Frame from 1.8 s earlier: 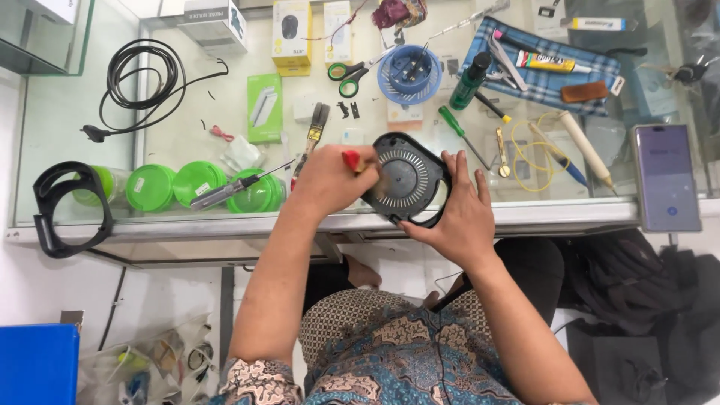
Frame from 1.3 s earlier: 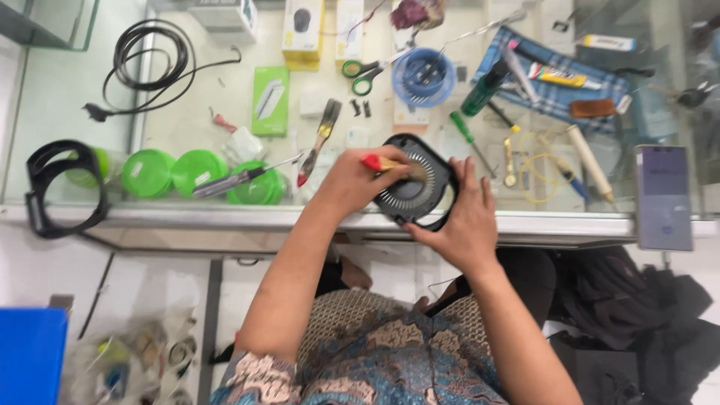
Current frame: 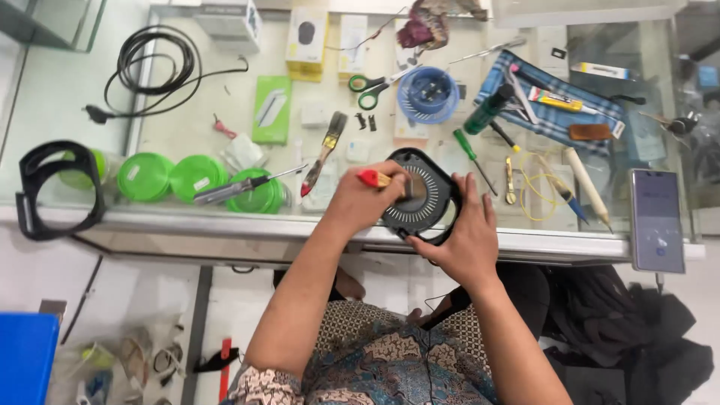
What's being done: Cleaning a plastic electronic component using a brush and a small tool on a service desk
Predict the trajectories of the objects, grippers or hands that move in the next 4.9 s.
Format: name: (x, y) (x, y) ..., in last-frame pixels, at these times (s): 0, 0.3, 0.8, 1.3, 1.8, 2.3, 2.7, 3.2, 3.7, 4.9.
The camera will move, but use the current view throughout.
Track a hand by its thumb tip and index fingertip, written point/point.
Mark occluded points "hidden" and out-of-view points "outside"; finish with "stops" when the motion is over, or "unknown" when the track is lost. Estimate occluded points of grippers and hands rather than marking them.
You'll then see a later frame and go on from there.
wooden brush with red-tipped handle: (385, 181) (402, 189) (413, 190) (433, 152) (467, 189) (464, 197) (438, 234) (409, 206) (374, 211) (401, 162)
left hand: (402, 181)/(407, 180) (423, 200)/(430, 187) (440, 187)/(439, 176) (449, 151)/(426, 161) (484, 193)/(472, 199) (482, 210)/(472, 208) (448, 249)/(446, 239) (403, 212)/(410, 227) (401, 218)/(407, 212) (417, 169)/(415, 164)
right hand: (408, 243)/(471, 176) (409, 244)/(475, 176) (410, 244)/(476, 175) (408, 246)/(494, 181) (416, 249)/(505, 188) (420, 244)/(506, 188) (421, 240)/(500, 191) (421, 242)/(501, 189) (417, 258)/(492, 187) (411, 232)/(461, 174)

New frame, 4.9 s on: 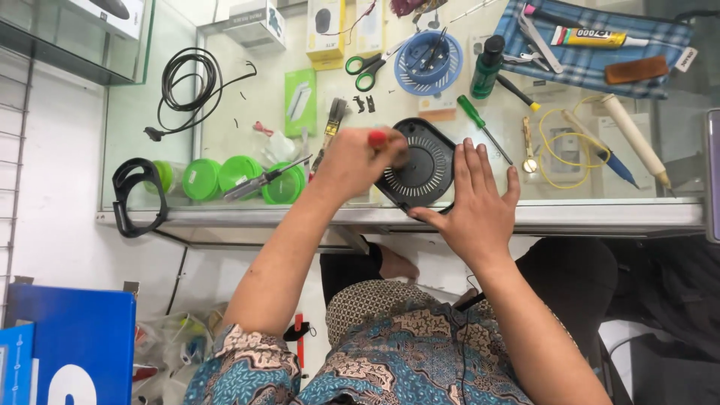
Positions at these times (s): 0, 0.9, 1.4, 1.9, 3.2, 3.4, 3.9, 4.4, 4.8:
black plastic vented fan cover: (416, 166) (421, 170) (427, 166) (430, 173) (413, 178) (416, 178) (524, 249) (600, 266) (524, 257)
wooden brush with red-tipped handle: (386, 143) (399, 119) (375, 124) (406, 119) (342, 258) (354, 263) (365, 267) (378, 269) (391, 265)
left hand: (402, 147)/(403, 142) (414, 134)/(386, 133) (395, 129)/(370, 139) (429, 129)/(457, 94) (355, 261)/(362, 257) (360, 264)/(370, 265) (375, 270)/(384, 270) (388, 273)/(396, 272) (409, 265)/(427, 259)
right hand: (407, 212)/(458, 146) (411, 213)/(463, 146) (414, 214)/(463, 146) (414, 216)/(464, 148) (469, 184)/(490, 175) (483, 177)/(496, 162) (554, 184)/(593, 169) (603, 175)/(614, 142) (551, 184)/(582, 170)

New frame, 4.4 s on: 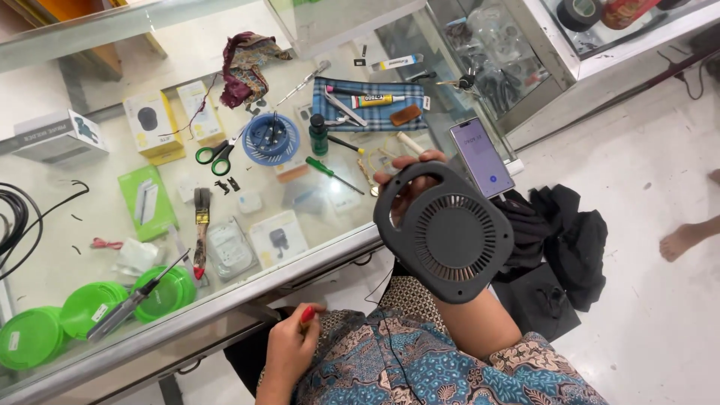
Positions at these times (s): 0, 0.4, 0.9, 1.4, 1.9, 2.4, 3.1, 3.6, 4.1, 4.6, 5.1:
black plastic vented fan cover: (446, 232) (410, 246) (300, 241) (299, 249) (349, 244) (119, 312) outside outside outside stops
wooden brush with red-tipped handle: (306, 321) (319, 307) (273, 283) (277, 293) (332, 334) (142, 383) outside outside (110, 386) (193, 296) (197, 292)
round blue plastic grille: (270, 139) (270, 139) (270, 139) (270, 139) (270, 139) (270, 139) (270, 139) (270, 139) (270, 139) (264, 138) (283, 215)
left hand: (317, 318)/(323, 314) (334, 299)/(345, 288) (289, 271)/(282, 268) (293, 285)/(282, 270) (329, 316)/(328, 304) (127, 356)/(138, 356) outside outside (108, 355)/(108, 339) (196, 276)/(208, 265) (207, 273)/(216, 265)
right hand: (426, 181)/(422, 161) (402, 196)/(415, 182) (365, 236)/(357, 224) (351, 269)/(349, 250) (369, 258)/(365, 238) (316, 259)/(304, 248) (322, 241)/(316, 242) (322, 252)/(313, 251) (312, 233)/(305, 226) (256, 157)/(264, 115) (295, 200)/(285, 199)

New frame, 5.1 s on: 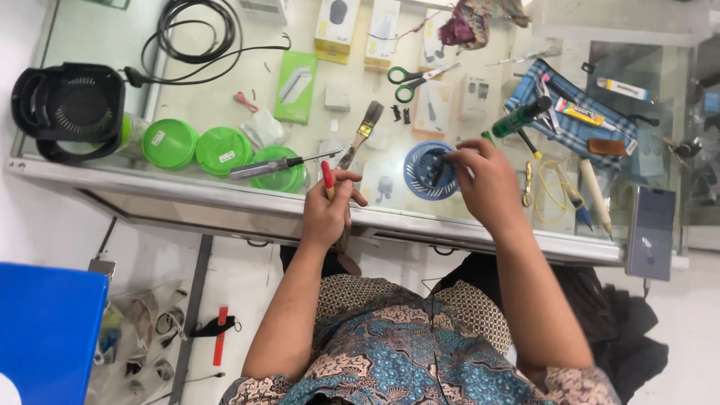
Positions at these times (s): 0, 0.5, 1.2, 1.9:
small slim brass and black tool: (439, 172) (444, 164) (441, 114) (441, 114)
right hand: (456, 165)/(448, 158) (453, 167)/(447, 158) (476, 197)/(475, 185) (509, 296)/(512, 281)

